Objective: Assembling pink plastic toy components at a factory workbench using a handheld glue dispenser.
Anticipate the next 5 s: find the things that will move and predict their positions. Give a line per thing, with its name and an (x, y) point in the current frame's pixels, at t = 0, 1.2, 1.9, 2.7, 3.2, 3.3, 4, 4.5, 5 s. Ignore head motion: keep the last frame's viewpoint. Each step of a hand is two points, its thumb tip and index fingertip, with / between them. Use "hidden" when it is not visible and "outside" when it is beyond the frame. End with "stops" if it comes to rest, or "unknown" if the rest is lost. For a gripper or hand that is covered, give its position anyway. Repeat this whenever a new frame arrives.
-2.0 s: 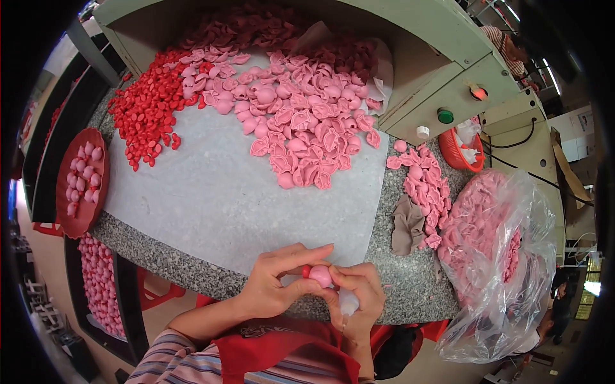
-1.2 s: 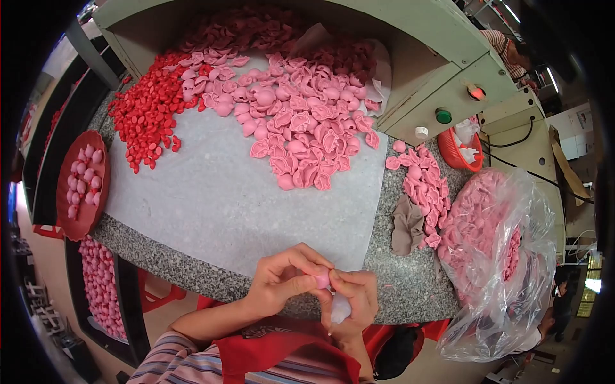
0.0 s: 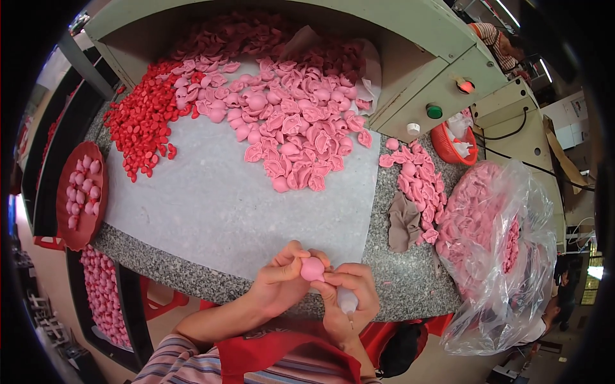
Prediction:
round pink toy with red feet: (312, 269) (315, 256) (304, 267) (285, 251) hidden hidden hidden hidden hidden
small translucent glue bottle: (347, 300) (349, 287) (339, 294) (322, 282) (354, 275) (360, 274) (395, 265) (409, 260) (409, 260)
red plastic toy feet: hidden hidden hidden hidden hidden (174, 152) (218, 174) (264, 189) (261, 192)
left hand: (293, 261)/(302, 255) (302, 252)/(318, 238) (299, 281)/(314, 254) (263, 255)/(275, 235) (125, 167)/(113, 153) (170, 163)/(162, 147) (218, 177)/(217, 163) (259, 146)/(255, 129) (243, 147)/(244, 126)
right hand: (313, 281)/(328, 278) (311, 276)/(332, 259) (305, 280)/(321, 267) (291, 271)/(301, 266) outside outside (380, 257)/(382, 255) (413, 271)/(434, 266) (264, 194)/(258, 189)

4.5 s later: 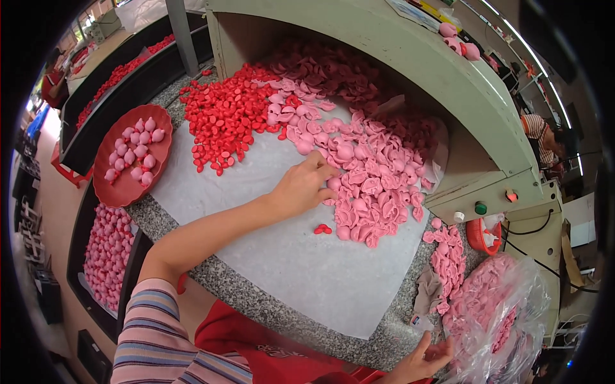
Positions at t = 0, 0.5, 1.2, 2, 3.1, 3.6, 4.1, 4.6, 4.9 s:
red plastic toy feet: (323, 229) (320, 232) (342, 274) (347, 283) (344, 299) (339, 304) (339, 297) (331, 298) (329, 297)
pink plastic half shell: hidden (314, 177) (337, 264) (338, 283) (335, 293) (332, 297) (330, 296) (324, 295) (323, 290)
left hand: (332, 191)/(333, 174) (317, 185)/(324, 167) (327, 264)/(341, 250) (335, 285)/(341, 276) (335, 294)/(335, 285) (327, 299)/(328, 291) (327, 299)/(327, 291) (319, 298)/(322, 290) (318, 293)/(319, 287)
right hand: (421, 333)/(440, 332) (324, 235)/(321, 229) (351, 280)/(358, 267) (351, 293)/(356, 276) (334, 301)/(351, 286) (325, 303)/(341, 296) (331, 295)/(347, 291) (324, 295)/(333, 290) (322, 291)/(331, 289)

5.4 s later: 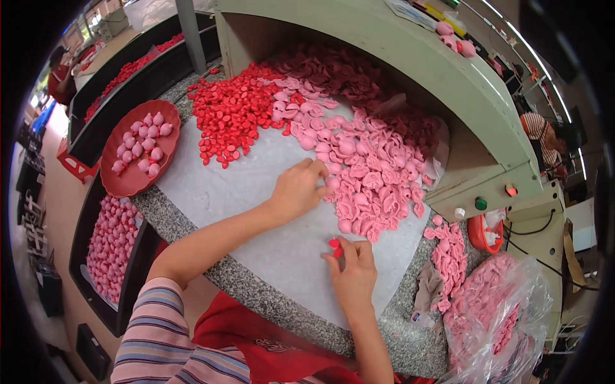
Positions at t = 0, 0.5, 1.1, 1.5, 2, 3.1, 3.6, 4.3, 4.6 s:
red plastic toy feet: (335, 247) (317, 242) stops
pink plastic half shell: (323, 263) (324, 247) stops
pink plastic half shell: (330, 184) (236, 119) (240, 95) (268, 148) (326, 268) (311, 279) (313, 274) (327, 273) (352, 254)
red plastic toy feet: hidden hidden hidden (326, 202) (349, 278) (320, 285) (321, 278) (333, 279) (357, 259)
left hand: (324, 184)/(324, 168) (236, 118)/(230, 112) (237, 95)/(234, 92) (270, 151)/(266, 147) (318, 276)/(335, 251) (310, 286)/(315, 273) (313, 279)/(315, 267) (323, 278)/(327, 267) (333, 207)/(341, 183)
right hand: (329, 255)/(344, 239) (289, 141)/(290, 127) (288, 132)/(289, 127) (334, 200)/(325, 190) (346, 283)/(352, 264) (312, 283)/(323, 276) (315, 276)/(325, 271) (323, 273)/(335, 274) (347, 262)/(357, 252)

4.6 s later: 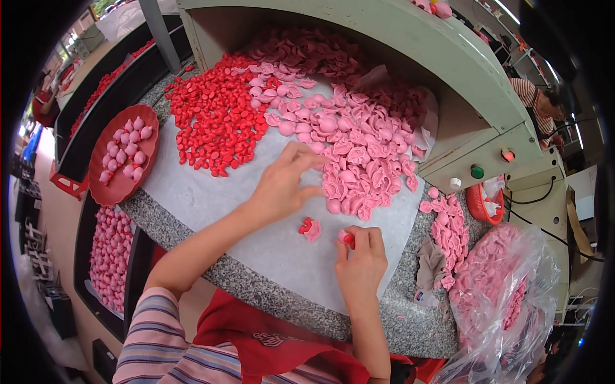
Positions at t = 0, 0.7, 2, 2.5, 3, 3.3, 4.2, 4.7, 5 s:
pink plastic half shell: (343, 235) hidden (327, 242) (327, 242) (327, 242) (327, 242) (327, 242) (327, 242) hidden
red plastic toy feet: (350, 240) hidden (320, 248) (320, 248) (320, 248) (320, 248) (320, 248) (320, 248) hidden
pink plastic half shell: (318, 165) (205, 186) (306, 250) (304, 249) (303, 258) (302, 256) (295, 267) (299, 265) (327, 247)
red plastic toy feet: hidden (246, 157) (301, 265) (315, 252) (317, 261) (313, 262) (306, 273) (309, 270) (335, 256)
left hand: (318, 188)/(323, 162) (187, 186)/(208, 168) (293, 233)/(313, 240) (291, 230)/(311, 245) (299, 257)/(312, 246) (303, 262)/(307, 250) (297, 270)/(295, 258) (301, 268)/(298, 257) (324, 245)/(325, 231)
right hand: (339, 244)/(349, 233) (250, 162)/(250, 147) (312, 276)/(312, 259) (319, 269)/(326, 251) (312, 271)/(320, 249) (310, 271)/(317, 248) (299, 270)/(307, 262) (302, 267)/(313, 261) (327, 257)/(335, 248)

